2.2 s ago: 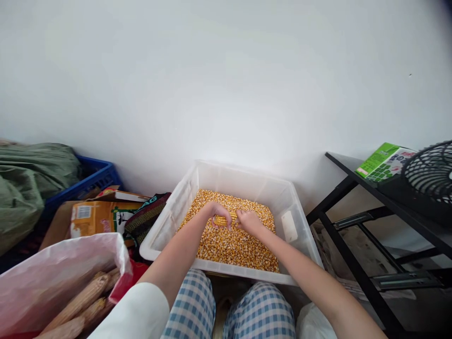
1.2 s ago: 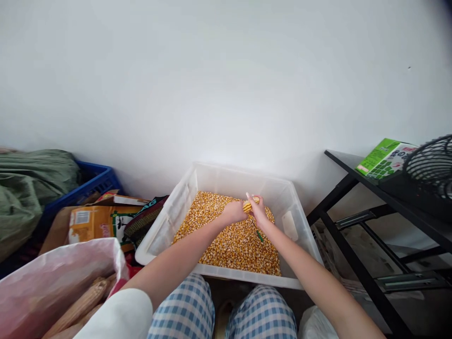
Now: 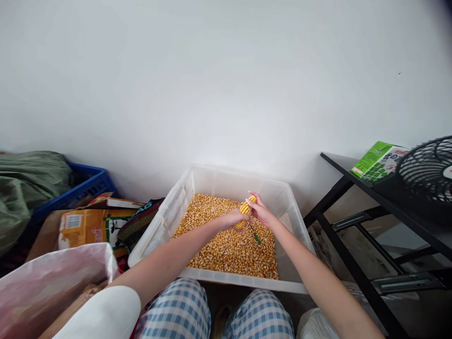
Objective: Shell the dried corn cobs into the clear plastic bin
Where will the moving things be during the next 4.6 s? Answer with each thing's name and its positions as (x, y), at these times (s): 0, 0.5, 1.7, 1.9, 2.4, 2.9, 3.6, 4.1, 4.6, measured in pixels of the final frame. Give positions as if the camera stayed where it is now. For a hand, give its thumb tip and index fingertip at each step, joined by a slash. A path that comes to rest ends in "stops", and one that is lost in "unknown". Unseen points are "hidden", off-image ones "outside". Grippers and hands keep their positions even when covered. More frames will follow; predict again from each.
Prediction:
dried yellow corn cob: (246, 205) (245, 205) (248, 205) (248, 206) (251, 201) (237, 197) (222, 201) (224, 204) (230, 202)
left hand: (253, 221)/(253, 214) (252, 219)/(252, 213) (248, 218)/(247, 210) (251, 218)/(245, 210) (252, 196)/(257, 198) (236, 181)/(240, 186) (212, 183)/(219, 187) (220, 179)/(224, 191) (217, 180)/(224, 186)
right hand: (249, 201)/(250, 192) (250, 201)/(248, 193) (248, 198)/(251, 195) (253, 194)/(253, 196) (269, 184)/(260, 184) (242, 195)/(239, 198) (224, 219)/(227, 207) (218, 221)/(220, 215) (225, 215)/(226, 208)

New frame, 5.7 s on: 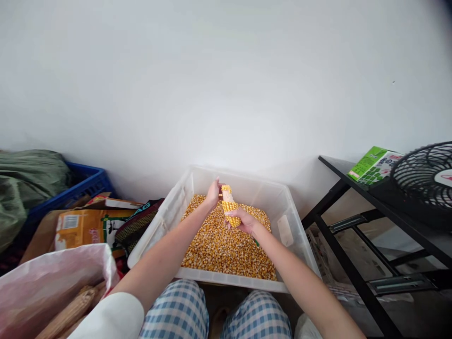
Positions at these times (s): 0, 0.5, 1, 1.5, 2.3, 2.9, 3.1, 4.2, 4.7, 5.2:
dried yellow corn cob: (230, 205) (237, 205) (240, 202) (245, 201) (236, 199) (241, 201) (238, 198) (226, 198) (239, 188) (240, 187)
right hand: (228, 214)/(225, 213) (236, 207)/(231, 207) (241, 206)/(235, 207) (248, 200)/(241, 207) (234, 204)/(230, 204) (237, 204)/(234, 206) (234, 205)/(233, 201) (240, 192)/(231, 198) (242, 190)/(245, 190) (268, 183)/(257, 184)

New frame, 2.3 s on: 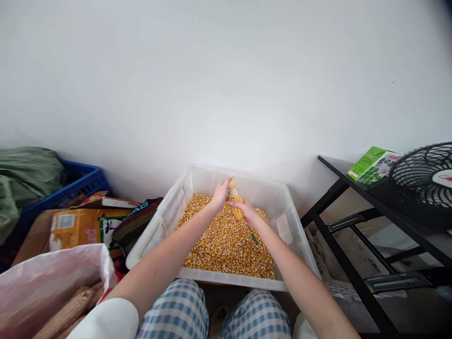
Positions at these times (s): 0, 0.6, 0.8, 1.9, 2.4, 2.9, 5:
dried yellow corn cob: (235, 199) (241, 200) (238, 197) (226, 197) (239, 187) (240, 186) (231, 200)
left hand: (232, 177)/(235, 182) (233, 179)/(238, 183) (234, 177)/(238, 181) (223, 174)/(224, 180) (235, 179)/(238, 183) (240, 182)/(241, 188) (236, 186)/(234, 190)
right hand: (233, 204)/(230, 203) (237, 203)/(234, 205) (233, 204)/(232, 200) (240, 192)/(231, 198) (241, 190)/(245, 189) (268, 182)/(257, 183) unknown

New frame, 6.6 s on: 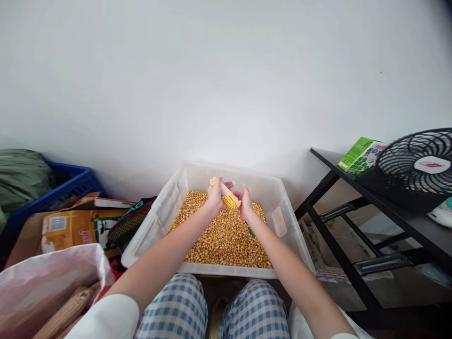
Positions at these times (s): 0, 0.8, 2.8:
dried yellow corn cob: (225, 193) (244, 189) (221, 200)
left hand: (222, 177)/(226, 180) (224, 176)/(231, 179) (211, 177)/(220, 184)

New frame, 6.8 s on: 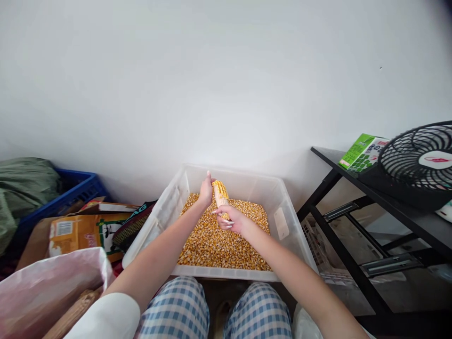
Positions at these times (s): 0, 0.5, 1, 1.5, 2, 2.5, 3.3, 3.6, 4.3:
dried yellow corn cob: (222, 201) (220, 204) (222, 202) (222, 205) (229, 197) (231, 199) (229, 199) (226, 201) (229, 195)
right hand: (216, 213)/(218, 214) (213, 218)/(216, 216) (220, 213)/(223, 212) (216, 219)/(219, 218) (222, 207)/(230, 215) (225, 210)/(233, 217) (224, 209)/(233, 216) (220, 212)/(229, 219) (224, 206)/(232, 213)

